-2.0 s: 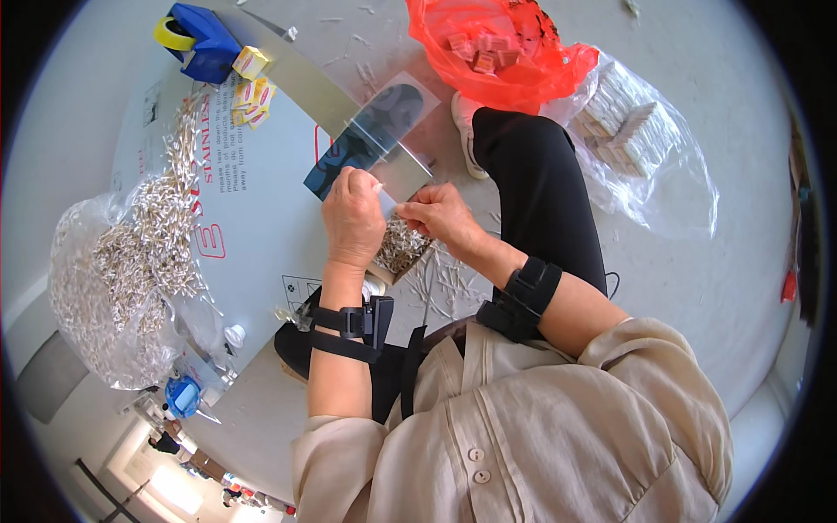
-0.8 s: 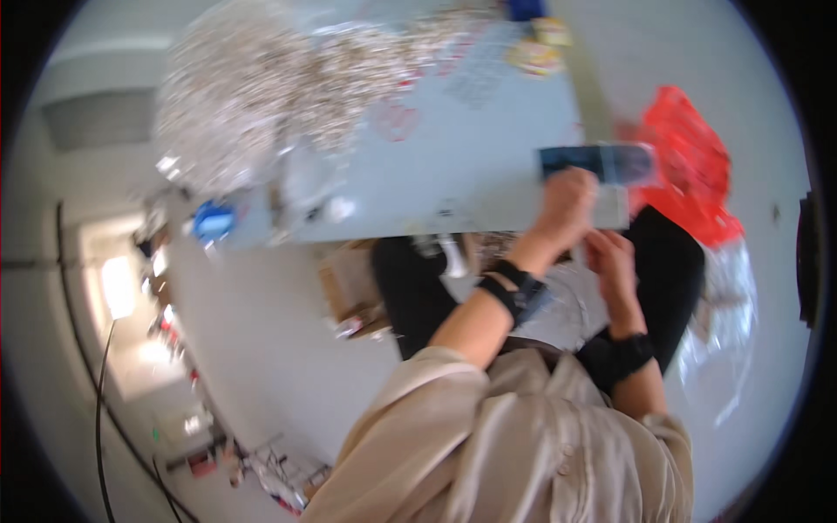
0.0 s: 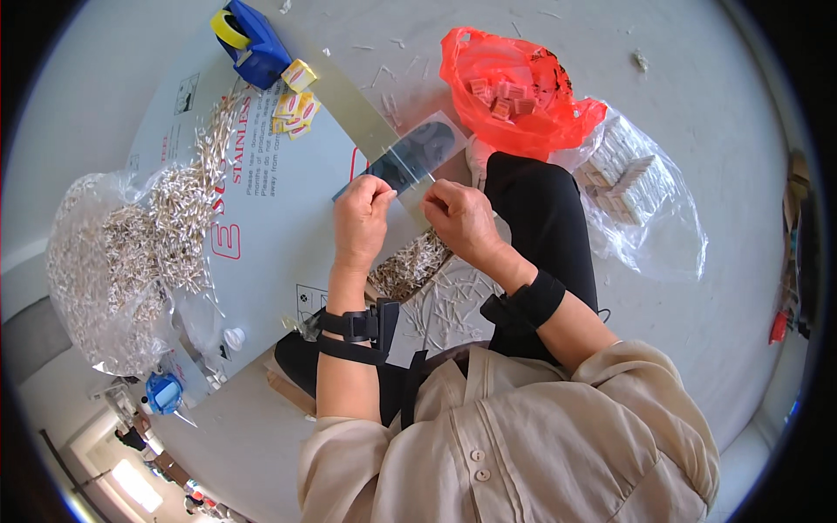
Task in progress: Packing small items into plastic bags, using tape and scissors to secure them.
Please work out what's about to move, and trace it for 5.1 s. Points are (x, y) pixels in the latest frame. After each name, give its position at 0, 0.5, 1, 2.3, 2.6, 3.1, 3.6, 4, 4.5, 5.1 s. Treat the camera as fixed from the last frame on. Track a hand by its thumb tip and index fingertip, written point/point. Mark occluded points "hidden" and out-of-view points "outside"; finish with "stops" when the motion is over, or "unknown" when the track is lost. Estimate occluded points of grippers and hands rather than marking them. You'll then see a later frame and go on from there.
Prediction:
scrap of clear tape: (396, 199) (393, 203) (360, 163) (389, 194) (388, 188) (370, 178) (362, 193) (313, 272) (288, 322) (309, 329)
left hand: (388, 193)/(380, 195) (383, 207)/(383, 205) (352, 158)/(352, 148) (388, 190)/(379, 194) (383, 182)/(376, 185) (363, 167)/(355, 171) (352, 186)/(348, 193) (301, 267)/(300, 269) (278, 322)/(275, 324) (297, 326)/(289, 328)
right hand: (430, 206)/(434, 201) (409, 219)/(411, 212) (417, 166)/(419, 163) (441, 221)/(450, 220) (430, 218)/(419, 200) (424, 222)/(409, 200) (426, 224)/(419, 211) (426, 230)/(426, 229) (428, 234)/(430, 233) (433, 226)/(432, 224)

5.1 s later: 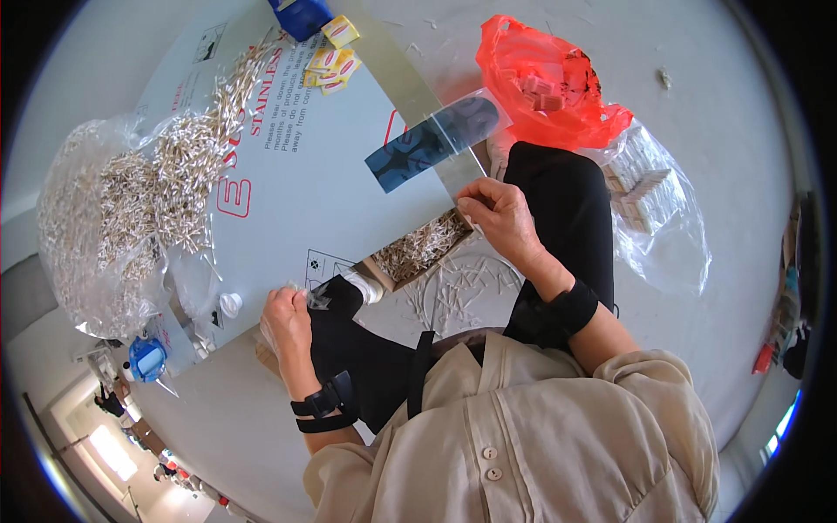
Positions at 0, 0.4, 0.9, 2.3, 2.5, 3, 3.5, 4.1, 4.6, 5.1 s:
left hand: (301, 294)/(292, 296) (370, 167)/(367, 161) (395, 141)/(383, 137) (385, 129)/(378, 130) (374, 139)/(371, 140) (373, 179)/(367, 182) stops
right hand: (464, 202)/(462, 200) (463, 134)/(466, 131) (433, 97)/(433, 91) (420, 101)/(425, 86) (426, 98)/(430, 87) (431, 93)/(426, 82) (428, 96)/(426, 81) (419, 101)/(422, 97) (425, 91)/(430, 92) (418, 94)/(429, 91)

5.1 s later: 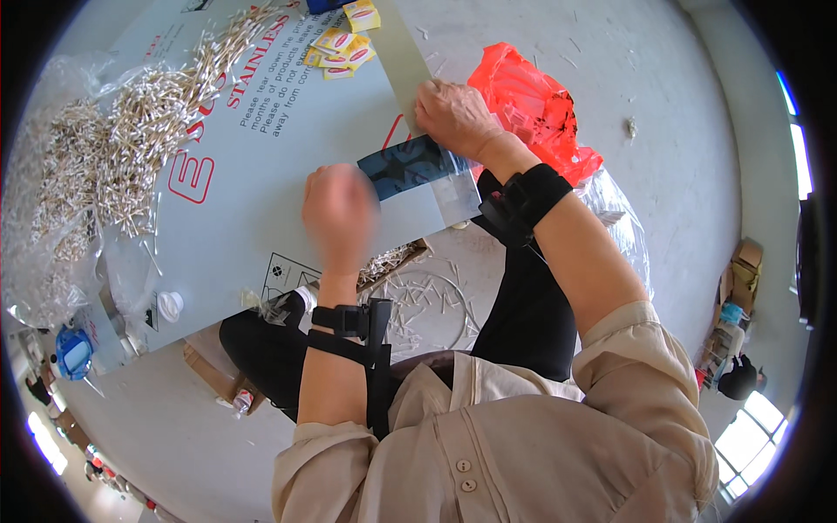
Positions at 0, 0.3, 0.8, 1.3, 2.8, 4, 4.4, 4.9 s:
left hand: (361, 182)/(353, 184) (361, 181)/(353, 183) (362, 181)/(354, 183) (360, 181)/(352, 182) (385, 206)/(379, 210) (408, 199)/(407, 198) (439, 196)/(436, 197) (426, 194)/(424, 191)
right hand: (422, 103)/(432, 102) (431, 104)/(431, 103) (426, 102)/(430, 100) (424, 114)/(432, 115) (462, 196)/(472, 199) (460, 199)/(467, 201) (461, 208)/(469, 212) (459, 208)/(469, 212)

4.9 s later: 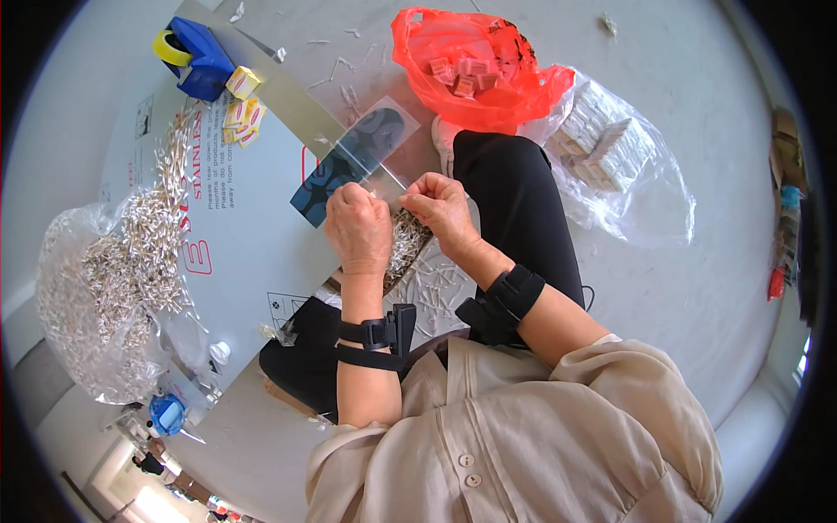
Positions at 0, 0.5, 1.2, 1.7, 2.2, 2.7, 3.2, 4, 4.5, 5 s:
left hand: (368, 198)/(361, 197) (374, 193)/(364, 198) (376, 192)/(360, 197) (348, 195)/(339, 204) (373, 191)/(359, 194) (357, 189)/(343, 200) (362, 186)/(348, 195) (352, 183)/(340, 185) (349, 176)/(335, 168) (349, 172)/(335, 165)
right hand: (400, 198)/(412, 197) (400, 199)/(412, 198) (401, 196)/(413, 197) (400, 196)/(413, 198) (401, 195)/(414, 198) (400, 196)/(414, 198) (402, 179)/(410, 181) (374, 170)/(388, 167) stops

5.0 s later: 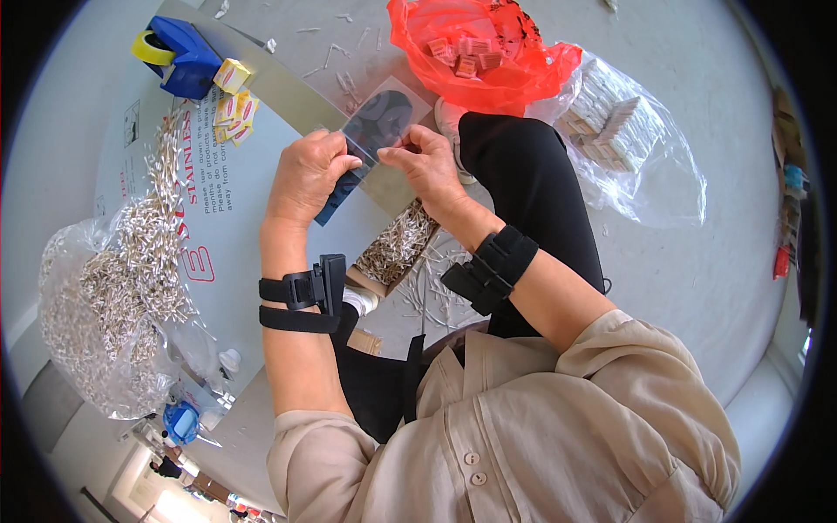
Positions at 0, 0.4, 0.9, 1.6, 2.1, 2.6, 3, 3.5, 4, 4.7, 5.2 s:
dark blue patterned plastic film strip: (368, 139) (367, 138) (363, 138) (349, 148) (349, 149) (344, 152) (346, 154) (340, 156) (338, 153) (337, 152) (319, 161)
left hand: (354, 163)/(338, 157) (354, 170)/(348, 164) (353, 180)/(345, 182) (352, 187)/(351, 190) (318, 137)/(333, 120) (329, 140)/(337, 130) (326, 143)/(331, 132) (333, 142)/(337, 134) (319, 133)/(324, 123) (328, 140)/(333, 131) (306, 145)/(324, 116)
right hand: (380, 153)/(394, 153) (381, 154)/(394, 159) (382, 183)/(378, 172) (373, 186)/(375, 177) (364, 176)/(377, 163) (367, 175)/(370, 165) (368, 179)/(369, 156) (366, 175)/(366, 157) (365, 180)/(370, 164) (364, 166)/(373, 167) (358, 200)/(363, 185)

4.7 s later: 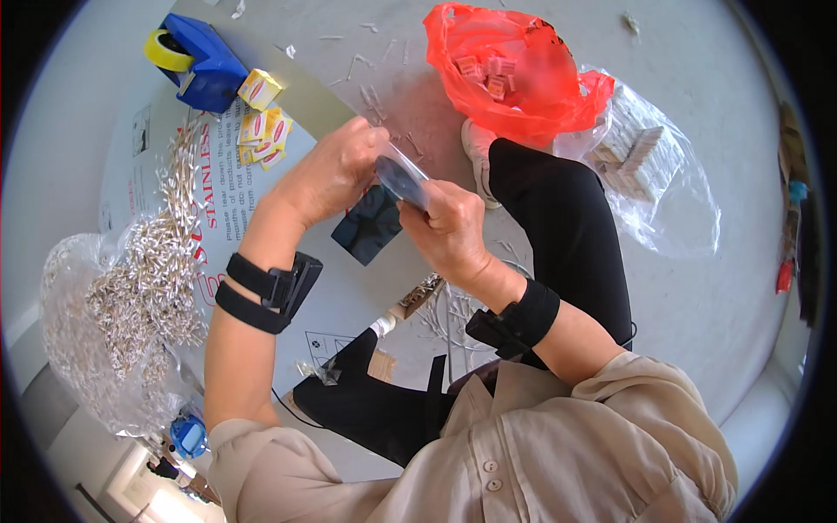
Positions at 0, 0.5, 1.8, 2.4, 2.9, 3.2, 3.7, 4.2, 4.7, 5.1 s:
dark blue patterned plastic film strip: (390, 194) (368, 213) (393, 198) (399, 199) (394, 191) (393, 180) (401, 174) (377, 139) (354, 123) (239, 119)
left hand: (370, 172)/(377, 164) (346, 177)/(369, 147) (369, 181)/(380, 173) (378, 194)/(379, 187) (377, 194)/(390, 183) (367, 170)/(386, 134) (382, 225)/(373, 201) (336, 168)/(330, 165) (311, 150)/(305, 152) (227, 199)/(233, 181)
right hand: (410, 204)/(422, 207) (402, 239)/(412, 227) (416, 219)/(423, 218) (429, 226)/(433, 218) (413, 225)/(417, 217) (400, 216)/(407, 219) (398, 199)/(404, 212) (420, 198)/(419, 206) (420, 196)/(421, 205) (412, 208)/(412, 215)

